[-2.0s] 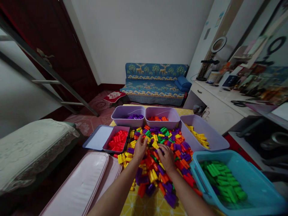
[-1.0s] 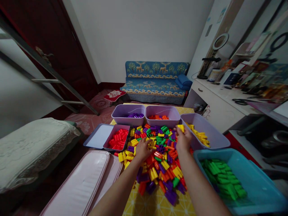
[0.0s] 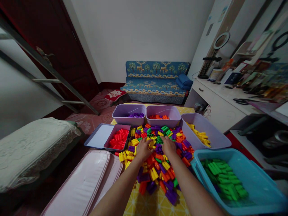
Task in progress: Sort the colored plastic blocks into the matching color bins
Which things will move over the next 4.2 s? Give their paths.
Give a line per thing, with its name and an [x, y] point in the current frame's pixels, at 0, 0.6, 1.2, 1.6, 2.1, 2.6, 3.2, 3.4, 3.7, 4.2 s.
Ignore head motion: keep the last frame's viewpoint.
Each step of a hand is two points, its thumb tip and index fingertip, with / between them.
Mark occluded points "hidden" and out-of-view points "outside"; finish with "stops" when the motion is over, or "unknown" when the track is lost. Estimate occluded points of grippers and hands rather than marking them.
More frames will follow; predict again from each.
green plastic block: [159, 140] [160, 142] [218, 153] hidden hidden hidden hidden hidden hidden hidden
purple plastic block: hidden hidden hidden hidden [160, 143] [154, 142] [144, 134] [141, 123] hidden hidden
left hand: [154, 150]/[153, 140] [154, 150]/[153, 140] [154, 150]/[155, 140] [154, 149]/[156, 138] [153, 149]/[155, 140] [156, 147]/[155, 143] [147, 135]/[146, 134] [142, 124]/[141, 122] [134, 115]/[135, 114] [152, 145]/[153, 139]
right hand: [163, 144]/[160, 138] [162, 143]/[160, 139] [215, 153]/[207, 146] [191, 145]/[187, 142] [159, 146]/[160, 140] [157, 146]/[155, 138] [158, 145]/[156, 143] stops

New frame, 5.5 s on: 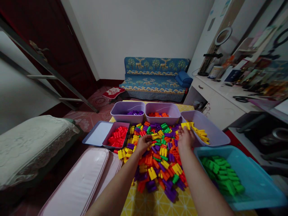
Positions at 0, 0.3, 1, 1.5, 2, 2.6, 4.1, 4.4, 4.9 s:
yellow plastic block: [187, 125] [193, 125] hidden hidden hidden hidden hidden hidden hidden
green plastic block: hidden hidden hidden hidden [157, 140] [155, 142] [205, 145] hidden hidden
right hand: [184, 126]/[183, 128] [193, 127]/[189, 127] [165, 138]/[165, 127] [158, 145]/[152, 137] [161, 139]/[159, 133] [159, 141]/[157, 138] [204, 148]/[202, 145] [195, 144]/[193, 141] [172, 144]/[176, 139]

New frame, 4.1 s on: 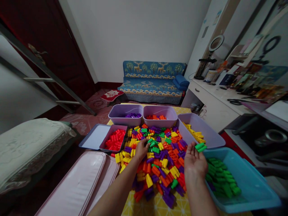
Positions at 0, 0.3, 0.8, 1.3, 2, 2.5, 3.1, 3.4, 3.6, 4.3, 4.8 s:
red plastic block: hidden hidden hidden hidden hidden hidden hidden hidden hidden [149, 137] [121, 133]
left hand: [150, 144]/[151, 142] [150, 144]/[150, 141] [150, 142]/[150, 141] [146, 140]/[147, 139] [148, 140]/[148, 138] [150, 142]/[148, 134] [143, 140]/[145, 137] [145, 141]/[148, 139] [149, 140]/[152, 139] [151, 137]/[150, 138] [122, 132]/[124, 132]
right hand: [200, 150]/[198, 147] [192, 146]/[189, 143] [169, 146]/[174, 142] [162, 134]/[161, 132] [159, 135]/[156, 136] [155, 139]/[152, 135] [164, 145]/[163, 141] [163, 145]/[160, 139] [162, 146]/[159, 142] stops

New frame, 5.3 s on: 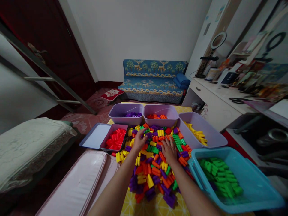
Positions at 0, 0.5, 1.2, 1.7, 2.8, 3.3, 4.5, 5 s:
left hand: [146, 137]/[147, 130] [146, 137]/[146, 134] [142, 136]/[139, 129] [147, 139]/[144, 132] [148, 145]/[153, 140] [146, 128]/[145, 129] [153, 150]/[153, 144] [145, 134]/[143, 130]

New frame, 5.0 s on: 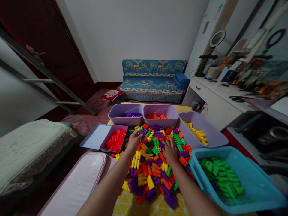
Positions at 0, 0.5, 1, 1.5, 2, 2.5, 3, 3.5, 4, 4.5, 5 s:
purple plastic block: hidden hidden hidden hidden hidden hidden hidden [146, 147] [145, 146] [135, 124] hidden
right hand: [164, 148]/[161, 141] [164, 148]/[162, 141] [164, 148]/[162, 141] [164, 148]/[161, 141] [168, 143]/[164, 139] [154, 141]/[152, 136] [152, 148]/[150, 146] [164, 141]/[162, 140] [160, 144]/[160, 140] [159, 145]/[161, 141] [159, 146]/[161, 141]

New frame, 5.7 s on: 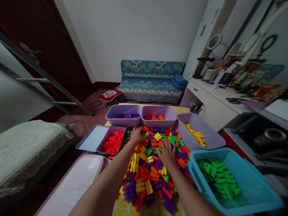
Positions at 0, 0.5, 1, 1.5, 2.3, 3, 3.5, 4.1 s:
left hand: [146, 137]/[144, 128] [151, 147]/[151, 138] [140, 147]/[134, 139] [145, 153]/[147, 145] [141, 160]/[138, 147] [143, 144]/[143, 135] [141, 146]/[141, 139] [141, 147]/[141, 139]
right hand: [158, 148]/[160, 142] [159, 148]/[161, 142] [158, 148]/[160, 142] [160, 150]/[160, 143] [160, 150]/[160, 142] [160, 150]/[161, 143] [165, 149]/[162, 143] [159, 145]/[157, 144]

